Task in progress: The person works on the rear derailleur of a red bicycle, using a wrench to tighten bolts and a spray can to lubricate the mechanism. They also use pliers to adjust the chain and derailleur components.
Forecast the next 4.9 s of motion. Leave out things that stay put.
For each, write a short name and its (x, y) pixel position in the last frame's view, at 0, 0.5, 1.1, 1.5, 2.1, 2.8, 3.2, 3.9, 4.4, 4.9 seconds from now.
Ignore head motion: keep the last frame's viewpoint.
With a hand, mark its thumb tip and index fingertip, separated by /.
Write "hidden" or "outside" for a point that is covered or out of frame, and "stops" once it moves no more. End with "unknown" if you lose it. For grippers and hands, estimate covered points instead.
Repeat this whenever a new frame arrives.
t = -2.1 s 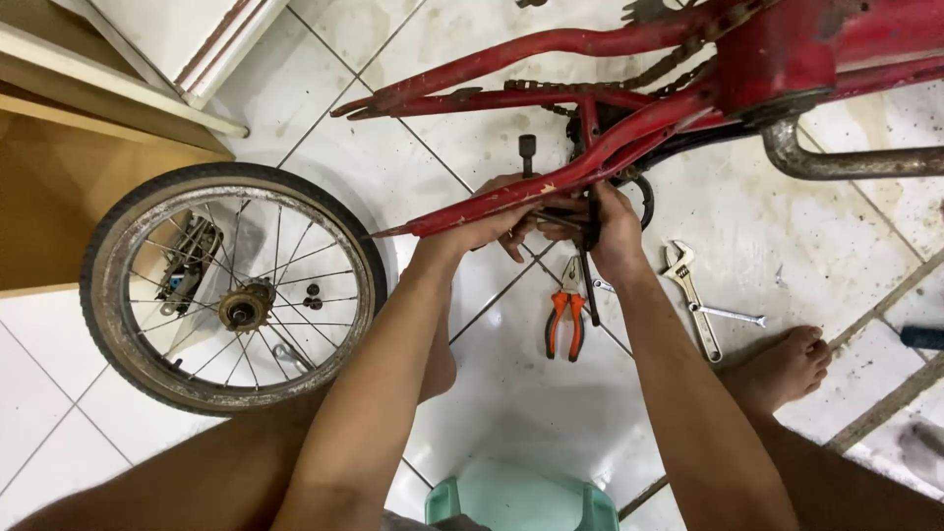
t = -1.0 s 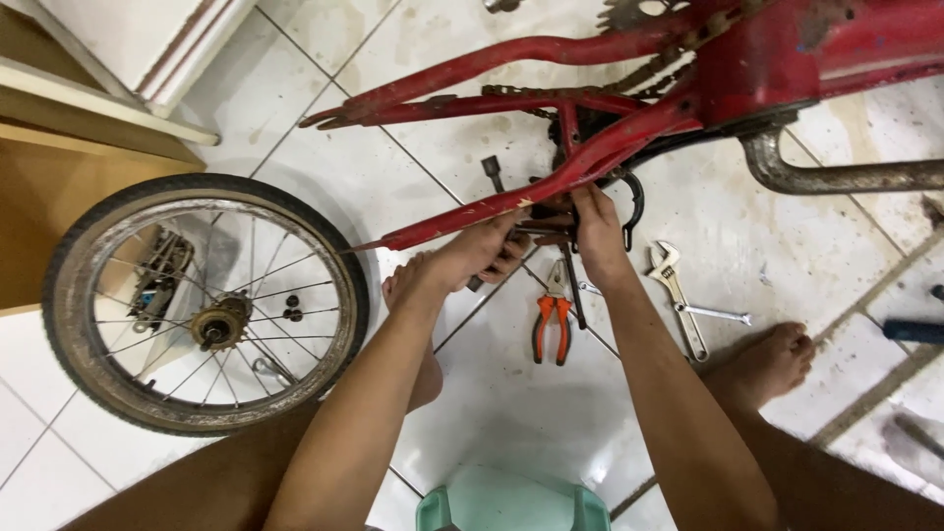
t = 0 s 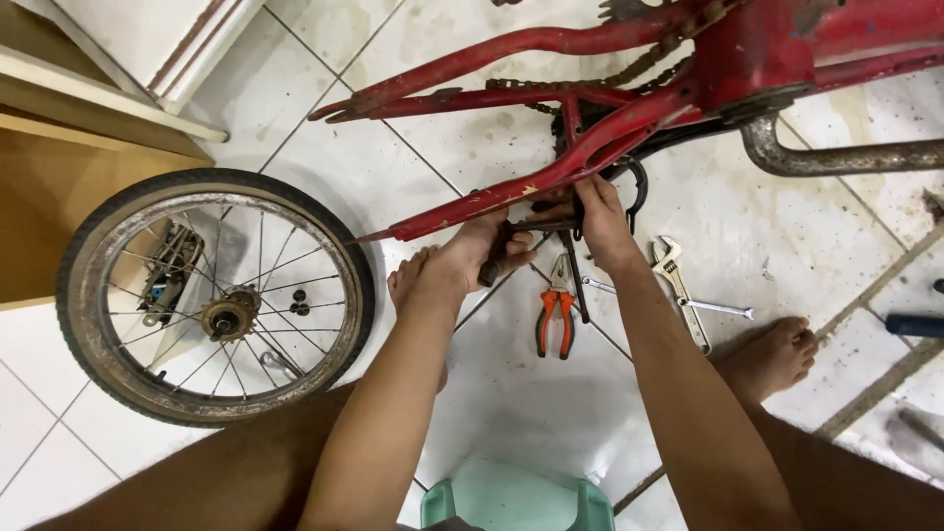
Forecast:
black Y-shaped socket wrench: (504, 229) (492, 227) (478, 240) (484, 262) (482, 265) (482, 265) (484, 263) (498, 302) (499, 245) (493, 224)
black bicycle brake caliper: (602, 189) (594, 184) (582, 206) (574, 211) (579, 211) (593, 208) (587, 216) (583, 216) (583, 209) (579, 209)
left hand: (504, 203)/(524, 226) (492, 205)/(497, 205) (468, 220)/(488, 233) (492, 258)/(483, 263) (554, 248)/(555, 226) (567, 235)/(559, 231) (462, 289)/(497, 255) (495, 318)/(504, 300) (508, 222)/(499, 238) (512, 209)/(504, 223)
right hand: (580, 158)/(567, 176) (566, 163)/(553, 155) (567, 166)/(552, 199) (577, 177)/(547, 211) (575, 177)/(570, 185) (577, 175)/(567, 179) (599, 208)/(566, 211) (587, 225)/(574, 217) (578, 201)/(557, 201) (586, 203)/(569, 218)

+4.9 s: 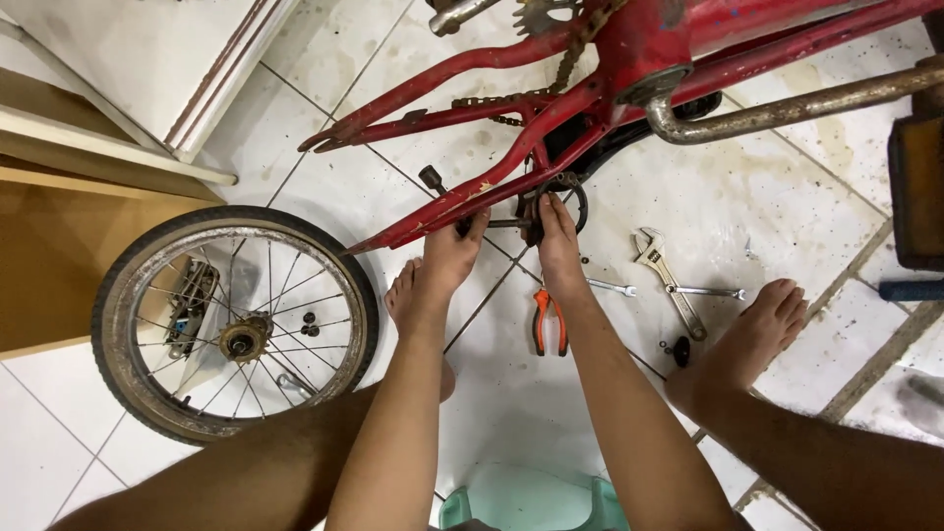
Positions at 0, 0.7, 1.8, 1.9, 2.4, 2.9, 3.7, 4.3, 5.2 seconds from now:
black Y-shaped socket wrench: (465, 221) (481, 212) (488, 224) (487, 223) (477, 221) (475, 224) (487, 214) (492, 210) (482, 214)
black bicycle brake caliper: (549, 204) (558, 200) (574, 184) (574, 183) (559, 182) (562, 188) (569, 181) (573, 181) (562, 194)
left hand: (484, 208)/(479, 222) (504, 198)/(493, 206) (513, 205)/(513, 220) (512, 204)/(506, 222) (499, 211)/(493, 213) (497, 215)/(489, 232) (510, 205)/(509, 227) (514, 200)/(519, 227) (492, 198)/(507, 230)
right hand: (554, 198)/(540, 213) (548, 193)/(532, 205) (559, 195)/(549, 208) (556, 188)/(547, 207) (549, 180)/(541, 207) (544, 185)/(534, 203) (563, 182)/(550, 201) (571, 186)/(554, 194) (558, 171)/(539, 174)

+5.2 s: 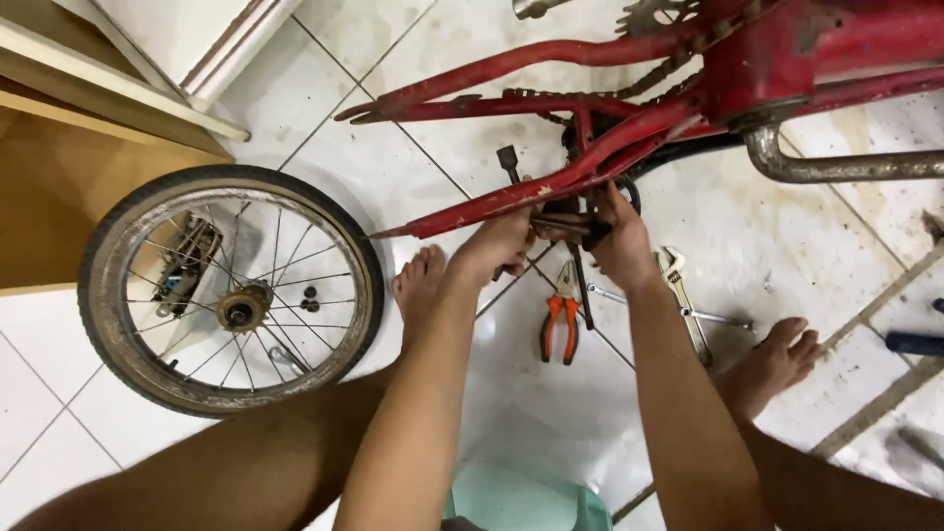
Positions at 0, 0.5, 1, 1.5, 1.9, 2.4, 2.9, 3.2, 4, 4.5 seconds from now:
black Y-shaped socket wrench: (522, 215) (513, 215) (518, 215) (514, 219) (529, 229) (535, 232) (521, 240) (523, 261) (656, 274) (668, 281)
black bicycle brake caliper: (602, 204) (597, 198) (606, 193) (601, 184) (603, 183) (604, 181) (597, 193) (595, 202) (603, 201) (588, 212)
left hand: (531, 198)/(540, 233) (535, 205)/(524, 238) (534, 201)/(545, 234) (524, 201)/(545, 227) (468, 248)/(472, 243) (538, 210)/(557, 214) (513, 211)/(550, 240) (522, 226)/(547, 266) (625, 275)/(619, 260) (590, 194)/(573, 211)
right hand: (603, 179)/(579, 178) (579, 178)/(568, 176) (583, 176)/(593, 176) (579, 168)/(591, 174) (576, 167)/(559, 181) (589, 166)/(579, 179) (603, 171)/(588, 179) (595, 220)/(594, 218) (666, 266)/(648, 266) (664, 273)/(649, 277)

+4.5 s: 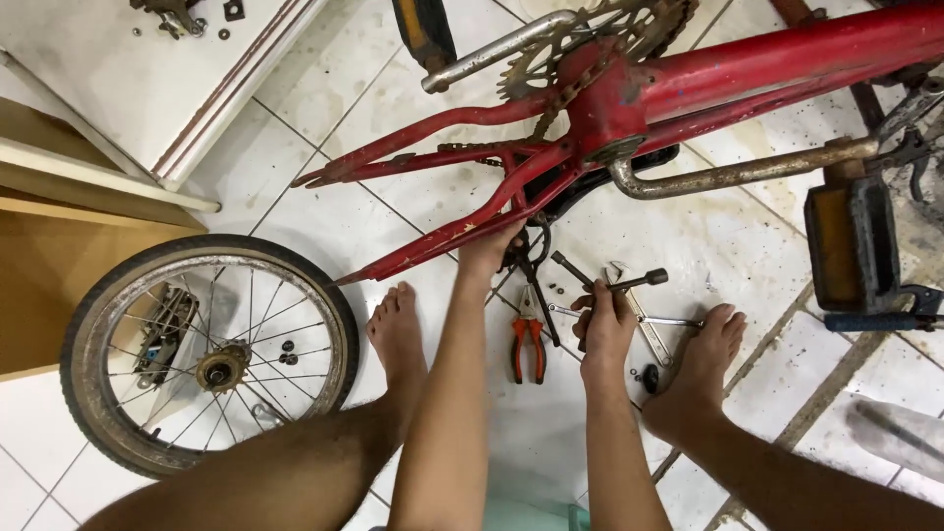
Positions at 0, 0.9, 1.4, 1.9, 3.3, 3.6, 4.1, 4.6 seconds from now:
black Y-shaped socket wrench: (605, 291) (562, 272) (522, 220) (526, 215) (488, 197) (497, 195) (499, 201) (498, 212)
black bicycle brake caliper: (525, 239) (479, 218) (453, 217) (440, 205) (430, 177) stops
left hand: (525, 223)/(515, 239) (477, 210)/(473, 199) (451, 240)/(458, 200) (434, 215)/(451, 183) (431, 185)/(451, 181) (433, 183)/(452, 176) (434, 182)/(450, 185) (431, 186)/(448, 183)
right hand: (600, 284)/(589, 289) (551, 264)/(552, 255) (509, 220)/(509, 229) (512, 217)/(515, 220) (471, 180)/(482, 191) (476, 183)/(486, 193) (483, 199)/(491, 196) (485, 205)/(486, 201)

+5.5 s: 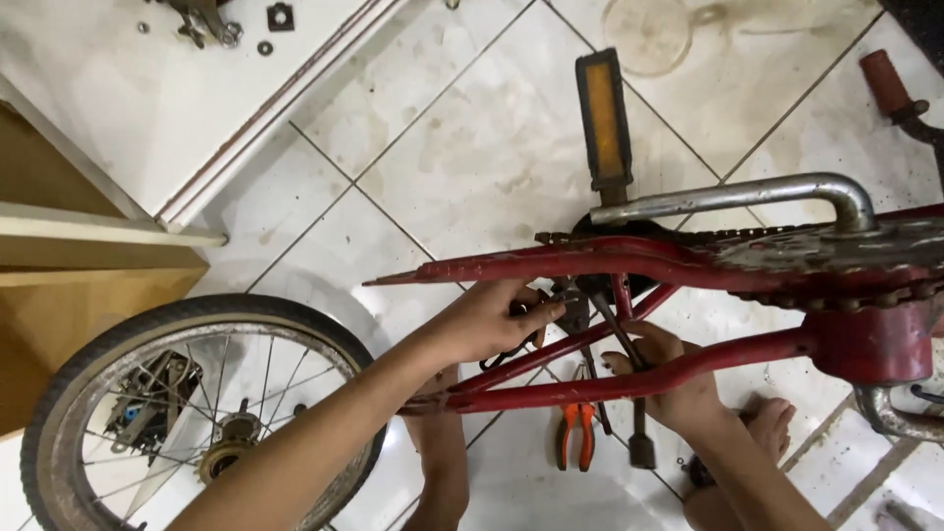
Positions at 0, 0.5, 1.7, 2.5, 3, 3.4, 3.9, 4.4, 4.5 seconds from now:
black Y-shaped socket wrench: (640, 366) (641, 346) (623, 373) (654, 441) (628, 459) (646, 458) (644, 456) stops
black bicycle brake caliper: (552, 307) (550, 310) (544, 330) (546, 318) (556, 339) (557, 341) (588, 354) (572, 349) (573, 347)
left hand: (560, 309)/(550, 294) (564, 313)/(556, 309) (550, 315)/(552, 301) (553, 336)/(535, 301) (571, 349)/(538, 321) (558, 354)/(542, 316) (606, 375)/(576, 334) (560, 374)/(560, 335) (553, 370)/(555, 337)
right hand: (607, 364)/(627, 329) (629, 316)/(615, 341) (607, 345)/(599, 324) (635, 427)/(633, 463) (623, 461)/(626, 472) (644, 477)/(644, 481) (638, 466)/(642, 473) (628, 469)/(638, 471) (626, 470)/(636, 471)

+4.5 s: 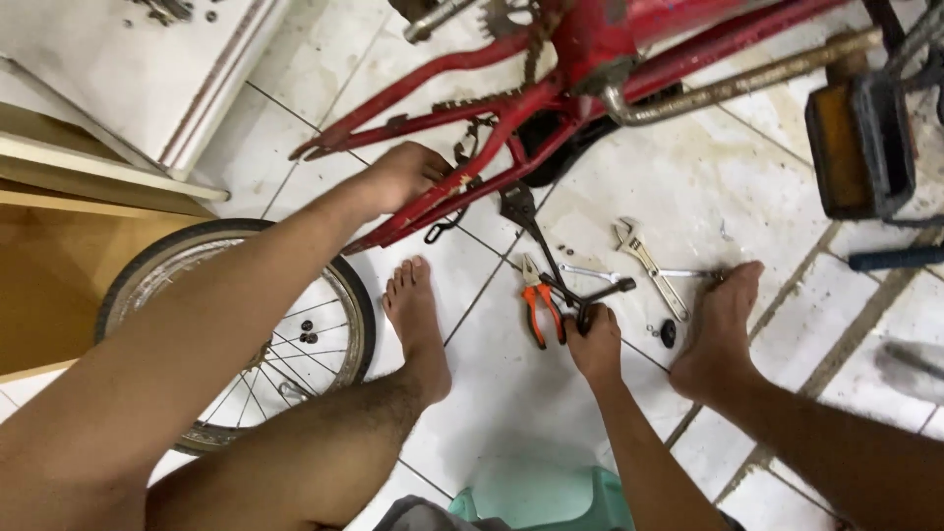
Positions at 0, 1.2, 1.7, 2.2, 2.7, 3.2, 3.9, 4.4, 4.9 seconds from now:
left hand: (440, 193)/(450, 178) (468, 214)/(458, 190) (473, 217)/(458, 199) (482, 207)/(458, 188) (458, 183)/(445, 182) (441, 187)/(439, 176) (452, 192)/(444, 192) (446, 195)/(433, 193) (448, 183)/(438, 171)
right hand: (574, 318)/(585, 320) (571, 319)/(584, 318) (570, 318)/(584, 319) (574, 315)/(587, 317) (576, 310)/(586, 313) (577, 314)/(585, 317) (583, 321)/(591, 323) (625, 294)/(641, 290) unknown

